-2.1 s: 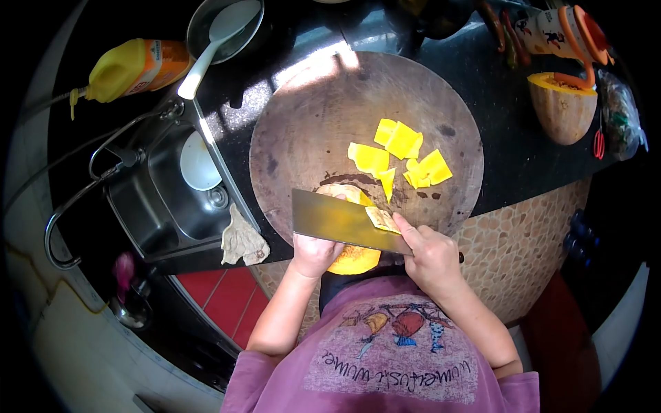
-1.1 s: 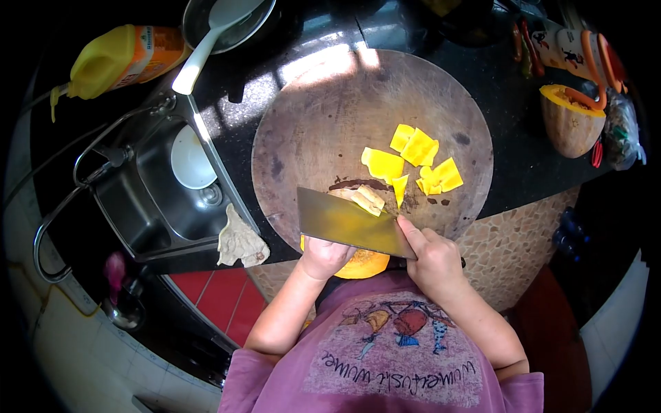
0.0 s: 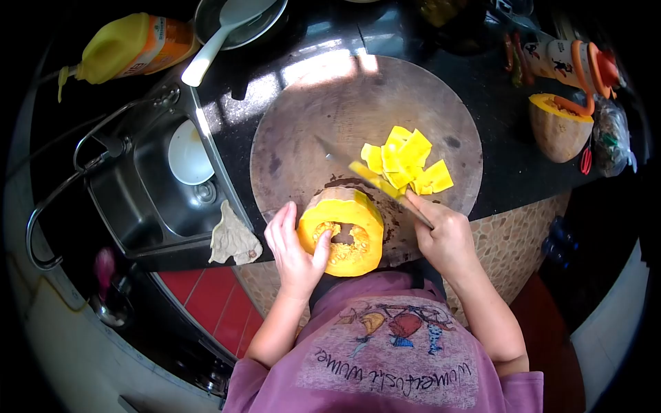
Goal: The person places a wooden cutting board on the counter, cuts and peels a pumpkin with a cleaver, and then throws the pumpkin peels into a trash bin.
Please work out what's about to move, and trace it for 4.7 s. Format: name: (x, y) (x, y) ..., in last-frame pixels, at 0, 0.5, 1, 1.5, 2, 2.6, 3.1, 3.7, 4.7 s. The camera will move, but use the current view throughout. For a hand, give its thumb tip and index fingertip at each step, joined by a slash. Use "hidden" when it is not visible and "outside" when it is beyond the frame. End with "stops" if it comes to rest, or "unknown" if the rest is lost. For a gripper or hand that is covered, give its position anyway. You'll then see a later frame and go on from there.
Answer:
steel cleaver: (370, 178) (352, 213) (345, 236) (345, 237) (345, 233) (356, 230) (341, 184) (346, 210) (340, 199)
left hand: (327, 232)/(298, 206) (319, 223)/(323, 200) (369, 247)/(378, 231) (370, 242)/(370, 223) (368, 237)/(369, 219) (366, 234)/(372, 227) (367, 231)/(371, 227) (364, 232)/(371, 220) (362, 233)/(369, 222)
right hand: (419, 220)/(411, 195) (413, 243)/(401, 212) (404, 262)/(394, 229) (403, 262)/(395, 231) (400, 259)/(394, 227) (402, 267)/(401, 234) (385, 235)/(384, 224) (396, 256)/(395, 235) (386, 248)/(388, 229)

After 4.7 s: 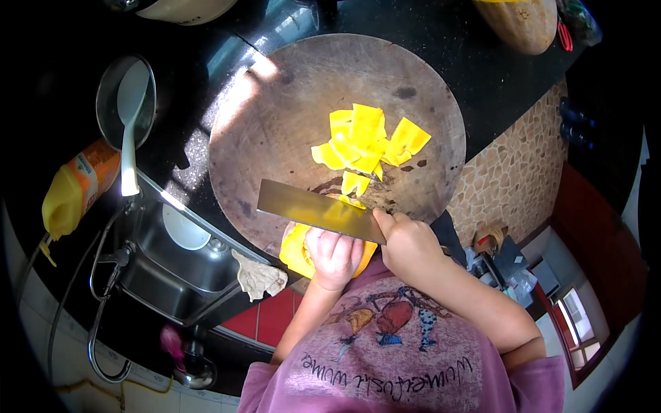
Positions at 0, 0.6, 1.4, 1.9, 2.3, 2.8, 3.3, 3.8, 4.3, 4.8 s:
steel cleaver: (318, 211) (326, 186) (308, 242) (303, 215) (311, 180) (316, 255) (316, 246) (299, 246) (310, 230) (290, 236)
hollow pumpkin ring section: (327, 237) (323, 245) (322, 245) (323, 245) (322, 243) (319, 245) stops
left hand: (356, 232)/(355, 221) (359, 235)/(357, 231) (346, 226)/(339, 220) (344, 226)/(338, 221) (384, 246)/(352, 236) (348, 230)/(326, 222) (341, 228)/(326, 222) (335, 229)/(327, 222) stops
right hand: (386, 237)/(381, 216) (390, 212)/(378, 192) (382, 228)/(360, 206) (378, 214)/(373, 201) (382, 204)/(376, 191) (387, 222)/(355, 205) (388, 214)/(354, 198) (368, 218)/(344, 199) (382, 211)/(370, 196) (365, 219)/(350, 206)

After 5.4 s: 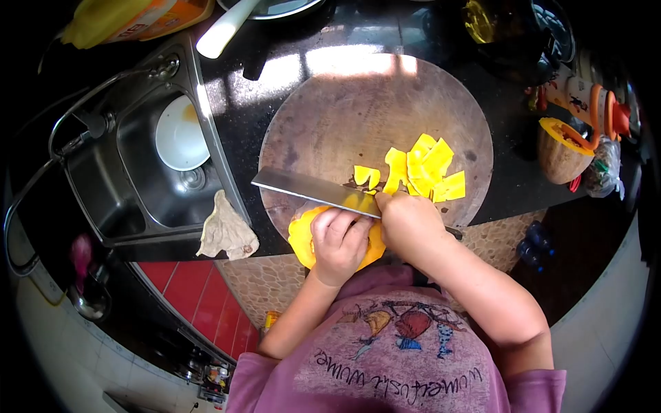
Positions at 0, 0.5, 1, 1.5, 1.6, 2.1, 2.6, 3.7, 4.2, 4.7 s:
steel cleaver: (316, 192) (317, 209) (316, 209) (307, 213) (303, 218) (312, 210) (316, 209) (387, 140) (370, 161) (363, 234)
hollow pumpkin ring section: (337, 232) (341, 231) (337, 231) (335, 231) (335, 230) (336, 231) (337, 229) (342, 233) (344, 242) (350, 250)
pile of yellow pumpkin peels: (424, 169) (424, 169) (424, 169) (424, 169) (424, 169) (424, 169) (424, 169) (433, 161) stops
left hand: (365, 223)/(367, 217) (363, 225)/(367, 216) (362, 227)/(366, 215) (361, 229)/(364, 216) (361, 230)/(363, 216) (361, 228)/(365, 215) (362, 229)/(366, 216) (383, 256)/(369, 232) (358, 277)/(378, 262) (368, 255)/(372, 246)
right hand: (384, 220)/(386, 214) (399, 228)/(386, 205) (390, 225)/(383, 208) (384, 228)/(386, 219) (383, 228)/(385, 221) (392, 231)/(380, 206) (396, 232)/(398, 223) (423, 205)/(428, 205) (424, 209)/(420, 185) (418, 267)/(418, 238)

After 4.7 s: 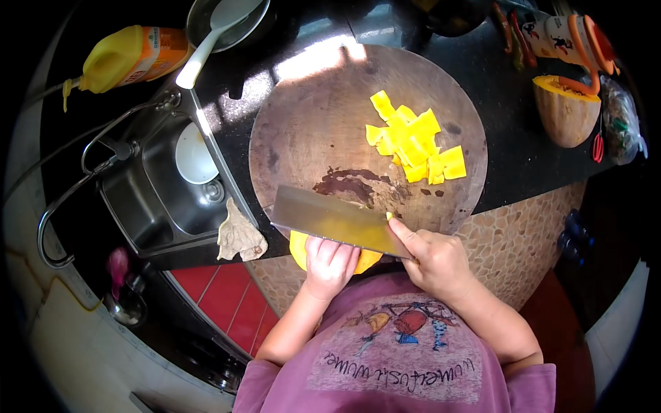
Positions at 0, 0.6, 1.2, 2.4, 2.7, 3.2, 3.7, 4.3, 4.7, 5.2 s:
steel cleaver: (337, 220) (335, 231) (334, 227) (345, 222) (324, 209) (324, 217) (326, 228) (291, 205) (314, 207) (373, 148)
left hand: (356, 245)/(355, 234) (357, 232)/(357, 223) (361, 238)/(361, 228) (353, 234)/(356, 224) (353, 232)/(356, 226) (344, 231)/(345, 221) (346, 231)/(344, 219) (346, 230)/(343, 227) (346, 228)/(344, 224) (318, 235)/(299, 209)
right hand: (404, 254)/(394, 220) (399, 259)/(390, 228) (397, 252)/(388, 224) (410, 244)/(402, 227) (388, 235)/(385, 225) (400, 231)/(395, 218) (398, 238)/(390, 220) (360, 224)/(364, 216) (383, 225)/(382, 218) (416, 204)/(413, 193)

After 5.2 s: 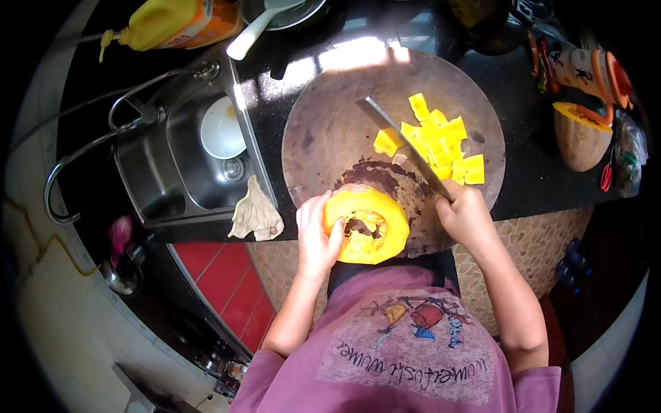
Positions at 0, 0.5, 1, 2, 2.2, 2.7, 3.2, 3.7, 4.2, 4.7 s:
steel cleaver: (405, 145) (369, 213) (370, 208) (370, 208) (368, 211) (355, 206) (381, 212) (359, 182) (373, 181) (371, 222)
hollow pumpkin ring section: (362, 224) (380, 220) (376, 219) (377, 216) (377, 214) (377, 212) (372, 210) (374, 218) (373, 220) (354, 218)
left hand: (341, 220)/(326, 193) (371, 223)/(376, 209) (383, 217)/(388, 201) (379, 213)/(388, 200) (380, 213)/(389, 200) (380, 211)/(391, 198) (385, 213)/(390, 201) (385, 214)/(389, 206) (349, 225)/(335, 195) (368, 237)/(371, 218)
right hand: (439, 201)/(436, 191) (431, 237)/(428, 208) (432, 233)/(428, 204) (432, 233)/(426, 205) (431, 230)/(423, 201) (418, 223)/(411, 198) (436, 237)/(428, 206) (418, 216)/(418, 217) (426, 207)/(424, 196) (429, 246)/(424, 219)

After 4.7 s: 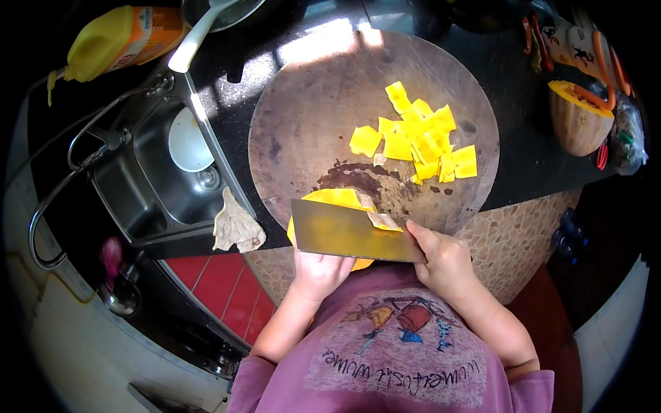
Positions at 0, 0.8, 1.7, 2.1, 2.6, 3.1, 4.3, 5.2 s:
steel cleaver: (353, 231) (355, 229) (358, 162) (379, 187) (499, 186) (464, 159) (477, 349) (396, 373)
hollow pumpkin ring section: (335, 230) (335, 230) (336, 235) (334, 233) (309, 225) (309, 225) hidden hidden
pile of yellow pumpkin peels: (421, 136) (421, 136) (421, 136) (421, 136) (421, 136) (433, 136) (477, 331) (395, 365)
left hand: (353, 247)/(353, 229) (361, 230)/(362, 217) (364, 228)/(365, 221) (379, 255)/(386, 242) (404, 201)/(377, 151) (455, 159)/(440, 103) (473, 349)/(495, 347) (394, 369)/(398, 367)
right hand: (419, 251)/(412, 224) (418, 254)/(412, 225) (398, 215)/(394, 202) (437, 228)/(444, 200) (490, 228)/(479, 235) (459, 200)/(448, 211) (449, 360)/(437, 359) (397, 373)/(395, 371)

